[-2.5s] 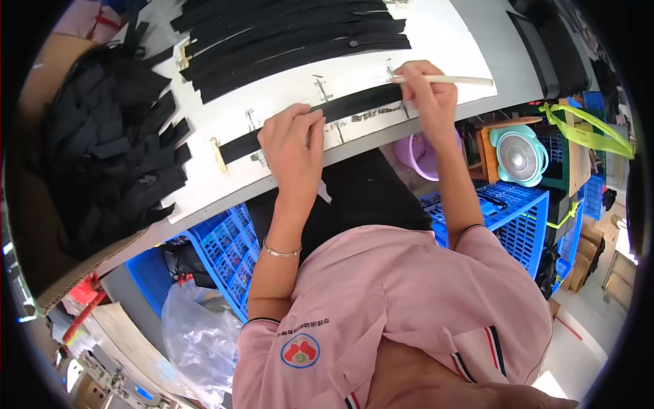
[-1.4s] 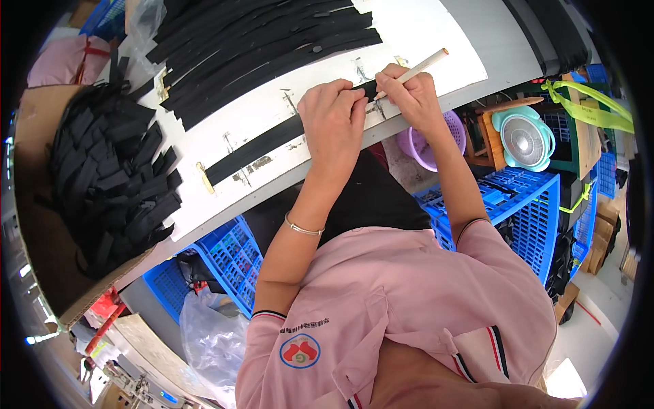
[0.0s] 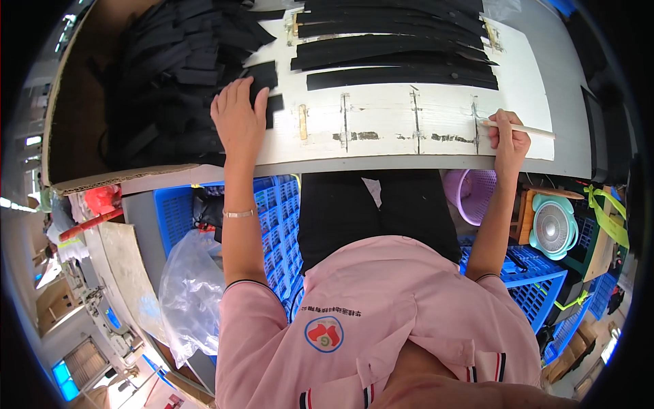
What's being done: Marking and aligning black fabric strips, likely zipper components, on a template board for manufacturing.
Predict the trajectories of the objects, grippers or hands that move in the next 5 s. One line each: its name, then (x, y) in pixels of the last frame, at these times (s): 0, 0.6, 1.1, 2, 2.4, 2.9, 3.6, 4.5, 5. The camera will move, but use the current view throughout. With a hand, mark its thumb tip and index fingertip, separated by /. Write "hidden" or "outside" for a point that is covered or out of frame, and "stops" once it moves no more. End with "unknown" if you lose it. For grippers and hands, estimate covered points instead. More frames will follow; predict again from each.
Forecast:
white marking pencil: (517, 128) (516, 126) (517, 137) (501, 169) (505, 172) (439, 131) (394, 107) (467, 113) (460, 113)
black zipper strip: hidden (211, 102) (361, 107) (405, 107) (407, 118) (402, 118) hidden (403, 118) (403, 120)
left hand: (265, 92)/(250, 80) (252, 101)/(254, 98) (435, 115)/(433, 110) (389, 133)/(384, 106) (356, 154)/(334, 119) (363, 155)/(336, 120) unknown
right hand: (499, 112)/(490, 118) (497, 110)/(487, 116) (500, 112)/(495, 98) (493, 146)/(495, 127) (499, 147)/(502, 131) (408, 114)/(399, 102) (356, 108)/(357, 108) (435, 99)/(428, 105) (430, 101)/(424, 108)

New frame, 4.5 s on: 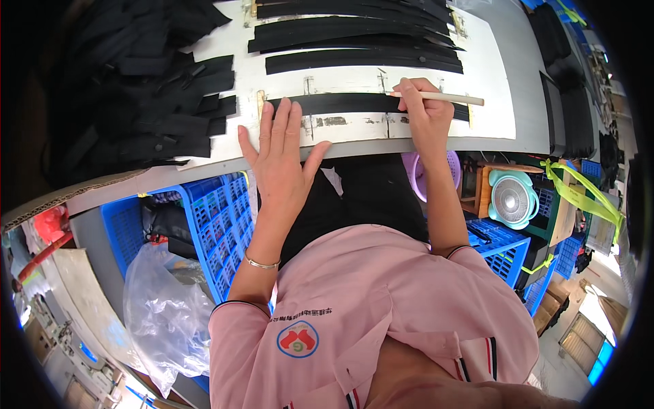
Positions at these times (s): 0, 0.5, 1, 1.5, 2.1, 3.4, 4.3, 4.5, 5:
white marking pencil: (436, 96) (428, 96) (422, 97) (483, 107) (467, 105) (486, 115) (477, 133) (435, 151) (465, 154)
black zipper strip: (370, 102) (369, 104) (371, 104) (372, 103) (364, 105) (371, 53) stops
black zipper strip: hidden hidden hidden hidden hidden hidden (308, 105) (338, 108) (371, 101)
left hand: (326, 144)/(295, 109) (388, 147)/(374, 104) (380, 141)/(369, 108) (375, 140)/(365, 109) (429, 114)/(431, 106) (408, 88)/(402, 60) (388, 102)/(392, 91) (412, 99)/(418, 88) (345, 116)/(345, 96)
right hand: (403, 82)/(395, 88) (396, 84)/(389, 91) (392, 93)/(387, 103) (462, 91)/(450, 100) (446, 92)/(439, 97) (468, 100)/(457, 104) (458, 96)/(450, 90) (420, 125)/(430, 104) (457, 129)/(463, 112)

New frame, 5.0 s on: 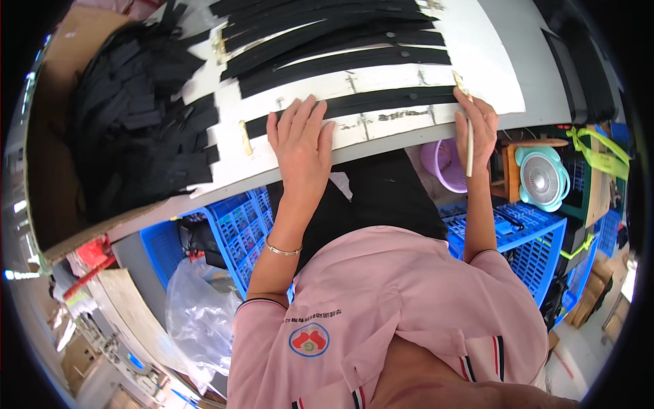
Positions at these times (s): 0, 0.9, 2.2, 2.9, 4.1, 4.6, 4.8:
white marking pencil: (469, 138) (359, 105) (348, 104) (406, 89) (402, 90) (467, 84) (465, 84)
left hand: (328, 125)/(323, 106) (308, 150)/(282, 125) (309, 149)/(284, 126) (317, 147)/(294, 122) (355, 117)/(353, 108) (360, 114)/(357, 107) (413, 104)/(411, 96)
right hand: (457, 112)/(458, 93) (319, 107)/(314, 99) (312, 114)/(316, 121) (368, 85)/(371, 92) (368, 95)/(371, 103) (440, 73)/(432, 83) (437, 74)/(431, 83)

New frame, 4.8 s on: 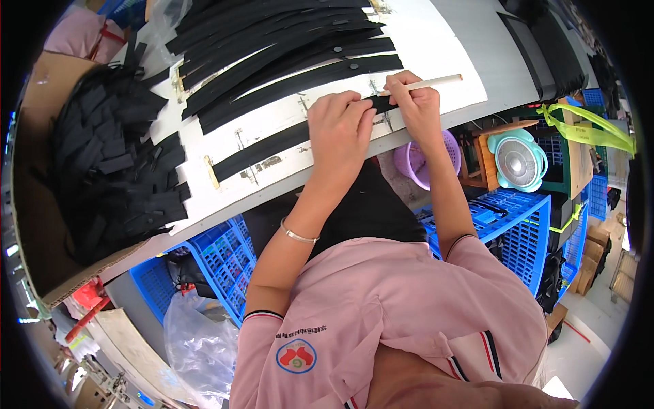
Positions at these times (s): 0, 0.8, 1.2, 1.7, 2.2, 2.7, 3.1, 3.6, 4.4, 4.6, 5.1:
white marking pencil: (420, 85) (413, 86) (433, 87) (437, 88) (435, 87) (389, 108) (392, 139) (415, 139) (417, 96) (417, 96) (423, 90)
black zipper strip: (307, 131) (307, 130) (308, 130) (300, 91) (301, 90) (309, 88) (317, 123) (325, 119) (319, 121) stops
left hand: (369, 114)/(366, 106) (374, 111)/(372, 103) (353, 138)/(345, 115) (281, 126)/(275, 103) (179, 173)/(176, 168) (318, 113)/(316, 87) (350, 119)/(351, 108) (361, 113)/(363, 107) stops
right hand: (390, 80)/(386, 90) (384, 89)/(385, 98) (405, 82)/(399, 94) (408, 79)/(400, 89) (402, 77)/(394, 88) (377, 89)/(378, 66) (380, 124)/(380, 102) (403, 121)/(403, 97) (385, 100)/(385, 104) (385, 100)/(385, 104) (390, 91)/(385, 97)

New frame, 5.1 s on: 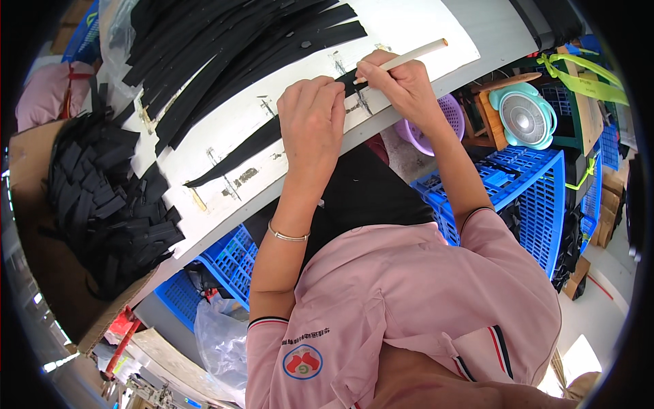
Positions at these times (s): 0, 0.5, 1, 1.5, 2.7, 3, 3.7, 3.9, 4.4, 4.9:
white marking pencil: (402, 59) (395, 58) (393, 58) (432, 46) (193, 207) (200, 207) (254, 33) outside (194, 103) (197, 214)
black zipper strip: (290, 120) (288, 121) (287, 119) (294, 104) (250, 99) (250, 99) (240, 46) (217, 14) hidden hidden
batch of black zipper strips: (227, 49) (227, 49) (227, 49) (227, 49) (227, 49) (227, 49) (202, 22) (194, 2) (172, 46) (172, 46)
left hand: (340, 96)/(339, 89) (339, 94)/(339, 88) (340, 93)/(339, 86) (305, 133)/(302, 117) unknown
right hand: (362, 68)/(359, 75) (354, 68)/(355, 69) (354, 65)/(353, 65) (397, 31)/(380, 32) (182, 208)/(175, 207) (190, 201)/(182, 201) (241, 44)/(230, 19) (225, 8)/outside (188, 120)/(166, 101) (190, 213)/(179, 217)

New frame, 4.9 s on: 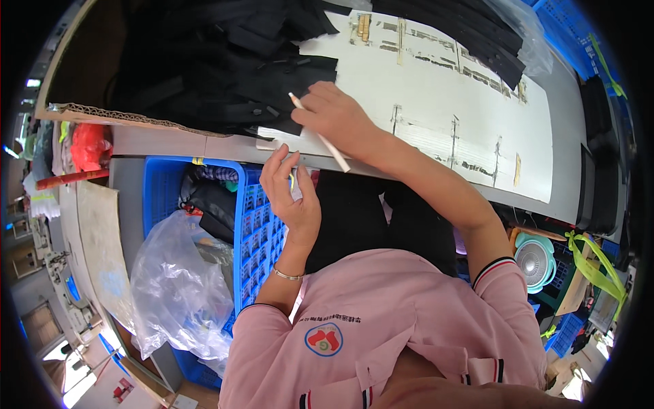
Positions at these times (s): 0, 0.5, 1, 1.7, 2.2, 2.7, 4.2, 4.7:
white marking pencil: (319, 133) (465, 190) (483, 197) (507, 198) (439, 127) (441, 129) (488, 145) (497, 151)
black zipper strip: (220, 102) (371, 120) (424, 136) (439, 141) stops
left hand: (302, 167)/(295, 154) (376, 158)/(381, 130) (418, 174)/(423, 139) (396, 170)/(382, 131) (403, 170)/(387, 131) (403, 171)/(382, 129) (439, 182)/(436, 146) (436, 178)/(433, 145)
right hand: (311, 126)/(302, 119) (457, 172)/(456, 160) (476, 182)/(488, 170) (505, 173)/(509, 161) (407, 115)/(401, 115) (407, 118)/(401, 121) (464, 132)/(454, 137) (474, 141)/(463, 148)

